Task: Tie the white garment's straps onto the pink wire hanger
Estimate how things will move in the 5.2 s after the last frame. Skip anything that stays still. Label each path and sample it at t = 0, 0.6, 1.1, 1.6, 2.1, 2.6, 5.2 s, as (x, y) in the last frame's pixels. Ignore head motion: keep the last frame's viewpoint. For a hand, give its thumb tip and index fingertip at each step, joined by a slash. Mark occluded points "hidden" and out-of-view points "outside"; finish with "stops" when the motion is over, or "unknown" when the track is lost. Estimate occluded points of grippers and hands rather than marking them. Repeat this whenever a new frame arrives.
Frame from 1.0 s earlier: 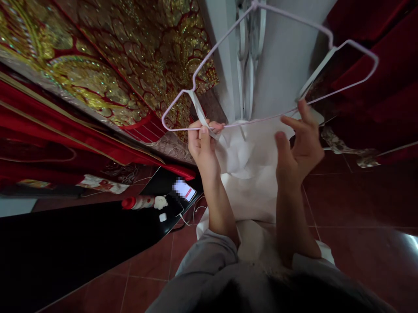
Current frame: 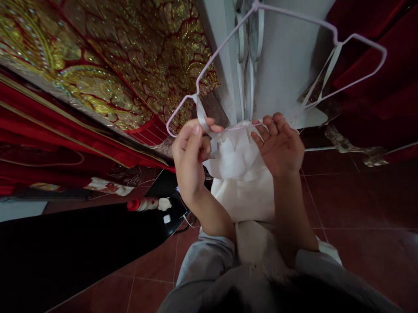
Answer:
pink wire hanger: (269, 70) (267, 71) (265, 70) (261, 72) (266, 69) (283, 58) (272, 67)
left hand: (198, 121)/(215, 121) (190, 131)/(200, 127) (200, 126)/(210, 134) (200, 126)/(209, 133) (202, 125)/(212, 133) (201, 130)/(213, 129) (196, 127)/(196, 132)
right hand: (285, 122)/(273, 124) (276, 128)/(267, 124) (289, 127)/(304, 117) (307, 86)/(317, 59) (371, 118)/(359, 107) (304, 110)/(288, 118) unknown

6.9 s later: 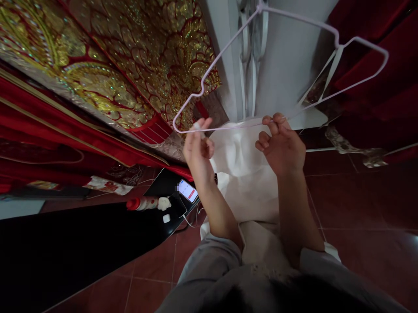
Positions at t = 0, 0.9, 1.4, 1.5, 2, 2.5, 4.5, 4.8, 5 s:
pink wire hanger: (273, 70) (272, 69) (272, 69) (271, 70) (276, 68) (289, 57) (283, 64) (275, 68) (275, 69)
left hand: (194, 129)/(201, 126) (204, 123)/(213, 134) (207, 124)/(216, 135) (207, 124)/(215, 135) (209, 122)/(217, 134) (213, 130)/(218, 129) (196, 121)/(188, 130) (189, 118)/(182, 127) (192, 119)/(185, 128)
right hand: (279, 127)/(276, 123) (326, 94)/(322, 90) (343, 72)/(377, 8) unknown

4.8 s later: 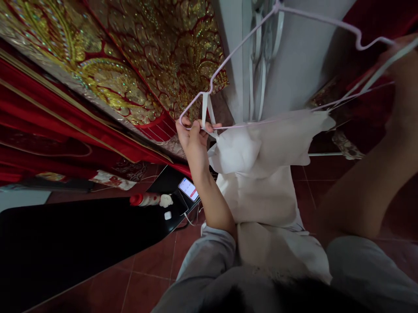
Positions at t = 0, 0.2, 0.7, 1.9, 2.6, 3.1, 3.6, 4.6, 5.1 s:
pink wire hanger: (287, 70) (287, 70) (297, 68) (289, 70) (280, 73) (281, 72) (278, 71) (289, 73) (296, 71)
left hand: (197, 117)/(190, 126) (201, 118)/(193, 127) (207, 124)/(199, 130) (215, 120)/(226, 131) (210, 122)/(221, 134) (213, 123)/(224, 135) (212, 123)/(223, 134) (179, 141)/(180, 134) (228, 103)/(218, 109)

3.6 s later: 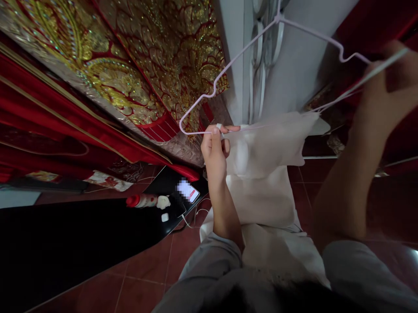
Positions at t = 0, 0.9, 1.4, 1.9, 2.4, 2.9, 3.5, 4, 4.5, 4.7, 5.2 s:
pink wire hanger: (280, 76) (289, 78) (297, 76) (294, 78) (291, 76) (289, 75) (287, 77) (280, 81) (271, 83) (274, 81) (278, 79)
left hand: (215, 124)/(225, 136) (181, 141)/(183, 135) (232, 105)/(221, 111) unknown
right hand: (374, 71)/(386, 51) (270, 136)/(272, 124) (273, 137)/(276, 124) (270, 137)/(275, 124) (264, 139)/(268, 122) unknown

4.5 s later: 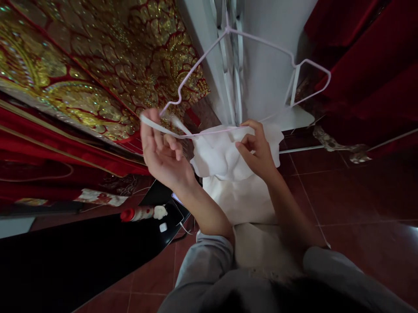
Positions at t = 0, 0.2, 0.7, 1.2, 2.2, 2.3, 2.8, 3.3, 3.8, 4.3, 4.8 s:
pink wire hanger: (240, 85) (243, 83) (241, 83) (240, 81) (240, 81) (240, 81) (242, 81) (248, 82) (259, 81) (257, 79) (250, 79)
white garment with straps: (239, 186) (240, 187) (242, 188) (245, 185) (249, 183) (250, 183) (248, 188) (243, 187) (245, 187) (248, 187) (249, 185)
left hand: (142, 134)/(148, 115) (154, 145)/(149, 131) (202, 130)/(208, 133) (198, 133)/(204, 136) (202, 133)/(211, 138) (202, 134)/(211, 138) (208, 135)/(212, 136) (172, 139)/(155, 129) (194, 106)/(193, 121) (193, 129)/(200, 133) (189, 129)/(195, 132)
right hand: (237, 146)/(239, 128) (239, 146)/(242, 127) (264, 136)/(279, 118) (280, 110)/(280, 100) (301, 71)/(312, 33) (318, 65)/(331, 41) (248, 140)/(256, 113) (261, 127)/(262, 108) (273, 123)/(276, 103) (281, 114)/(280, 91) (310, 78)/(327, 55)

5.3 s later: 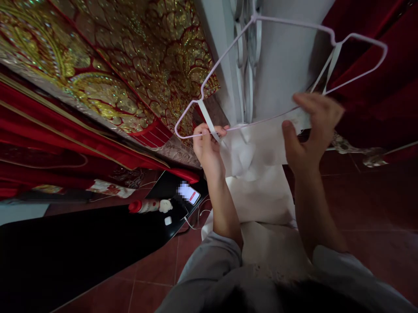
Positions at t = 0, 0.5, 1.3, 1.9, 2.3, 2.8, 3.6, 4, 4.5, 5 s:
pink wire hanger: (271, 75) (271, 75) (268, 75) (265, 75) (266, 76) (262, 75) (270, 75) (277, 74) (276, 76) (279, 72)
left hand: (204, 124)/(209, 129) (222, 140)/(226, 139) (194, 131)/(190, 126) (209, 124)/(215, 125) (204, 121)/(209, 127) (205, 122)/(211, 126) (174, 139)/(171, 131) (203, 111)/(199, 104) (188, 115)/(175, 111) (195, 125)/(186, 126)
right hand: (286, 122)/(294, 95) (263, 136)/(262, 120) (262, 139)/(262, 118) (292, 118)/(297, 111) (314, 80)/(314, 52) (379, 81)/outside (268, 142)/(286, 101) (269, 141)/(286, 105) (264, 144)/(278, 112) (364, 102)/(398, 69)

